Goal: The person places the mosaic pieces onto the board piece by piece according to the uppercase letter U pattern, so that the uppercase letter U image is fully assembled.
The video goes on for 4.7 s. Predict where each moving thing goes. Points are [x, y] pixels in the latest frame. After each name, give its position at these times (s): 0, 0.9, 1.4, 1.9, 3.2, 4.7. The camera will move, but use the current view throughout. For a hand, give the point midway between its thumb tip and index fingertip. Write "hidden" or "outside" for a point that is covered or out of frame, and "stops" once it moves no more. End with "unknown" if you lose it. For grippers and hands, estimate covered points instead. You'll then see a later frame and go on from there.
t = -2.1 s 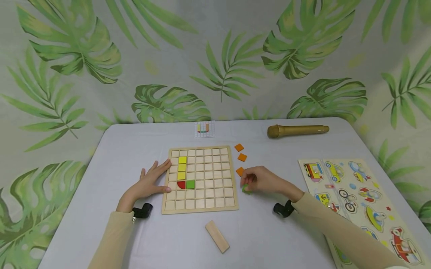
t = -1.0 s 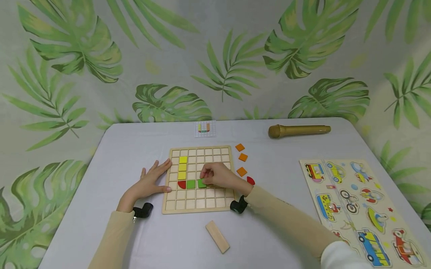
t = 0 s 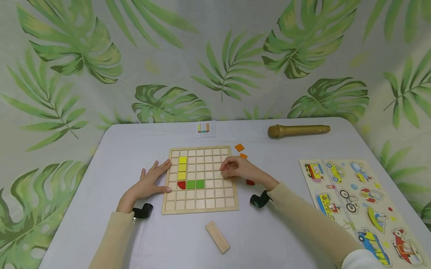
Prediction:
red quarter-circle tile: [250, 182] [250, 182] [251, 181] [251, 181] [211, 183] [209, 183]
right hand: [225, 172] [250, 176] [251, 181] [252, 182] [214, 179] [243, 164]

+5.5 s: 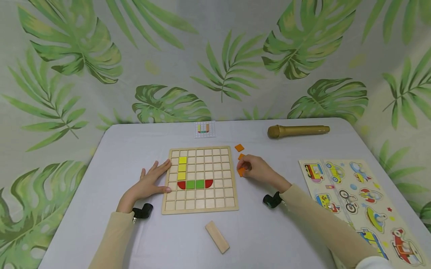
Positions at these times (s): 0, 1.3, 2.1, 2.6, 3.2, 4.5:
orange square tile: [242, 172] [211, 173] stops
orange square tile: [241, 157] [241, 157] [241, 157] [241, 157] [242, 158] [218, 160]
right hand: [244, 171] [214, 170] [214, 169] [242, 151] [246, 155] [219, 158]

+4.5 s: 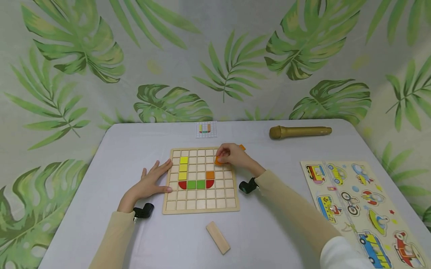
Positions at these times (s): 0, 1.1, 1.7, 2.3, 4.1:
orange square tile: [219, 161] [210, 167] stops
orange square tile: [242, 147] [242, 147] [240, 148] [240, 148] [210, 159]
right hand: [221, 158] [215, 159] [240, 144] [243, 146] [214, 156]

